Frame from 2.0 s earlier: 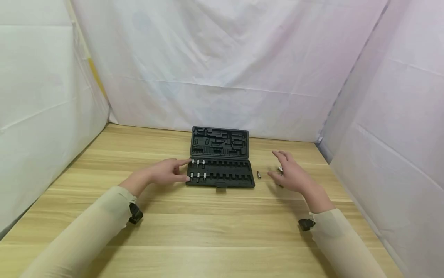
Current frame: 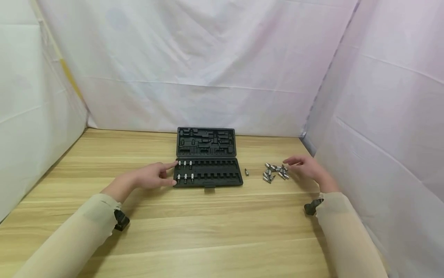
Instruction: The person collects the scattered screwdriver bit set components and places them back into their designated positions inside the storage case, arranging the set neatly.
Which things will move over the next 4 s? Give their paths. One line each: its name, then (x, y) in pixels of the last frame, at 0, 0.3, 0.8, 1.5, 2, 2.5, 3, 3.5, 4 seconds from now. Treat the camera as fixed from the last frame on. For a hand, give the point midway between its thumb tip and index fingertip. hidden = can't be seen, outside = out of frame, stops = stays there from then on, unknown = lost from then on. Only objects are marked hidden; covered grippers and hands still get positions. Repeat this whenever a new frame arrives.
silver screwdriver bit socket: (284, 168) (285, 168) (285, 169) (287, 170) (288, 170) (275, 156) (254, 151) (233, 151) (221, 153)
right hand: (288, 165) (287, 168) (288, 169) (290, 172) (291, 171) (276, 156) (253, 151) (235, 150) (221, 153)

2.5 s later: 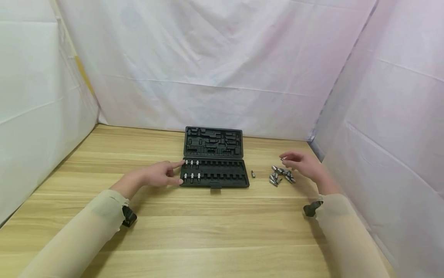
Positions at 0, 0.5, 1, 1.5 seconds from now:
silver screwdriver bit socket: (282, 159) (261, 153) (240, 152) (228, 154)
right hand: (284, 159) (261, 153) (242, 152) (228, 154)

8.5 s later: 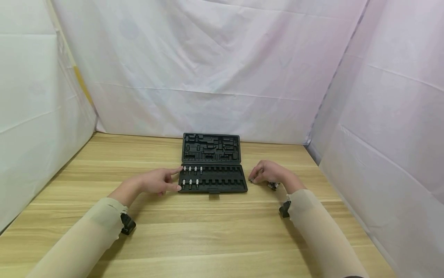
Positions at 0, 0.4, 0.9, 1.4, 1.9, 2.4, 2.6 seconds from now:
silver screwdriver bit socket: (251, 180) (251, 172) (243, 164) (239, 159) (235, 158) (228, 157) (225, 157)
right hand: (252, 181) (250, 172) (244, 165) (240, 160) (234, 158) (227, 158) (224, 157)

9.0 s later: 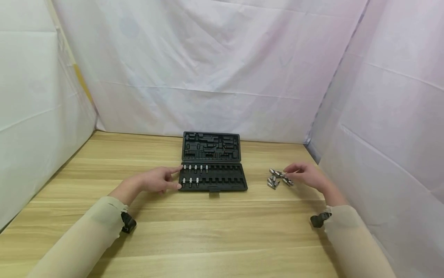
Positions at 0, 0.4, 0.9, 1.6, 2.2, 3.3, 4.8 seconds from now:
silver screwdriver bit socket: (290, 181) (290, 182) (294, 185) (288, 171) (265, 164) (229, 156) (220, 155)
right hand: (287, 175) (292, 182) (296, 186) (289, 173) (266, 165) (229, 158) (219, 155)

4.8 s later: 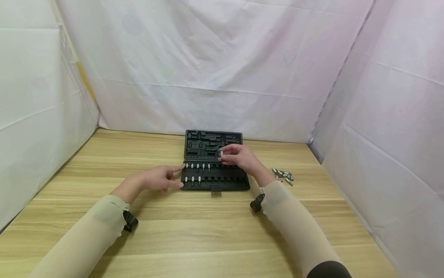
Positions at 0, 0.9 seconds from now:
silver screwdriver bit socket: (222, 154) (215, 163)
right hand: (221, 154) (215, 163)

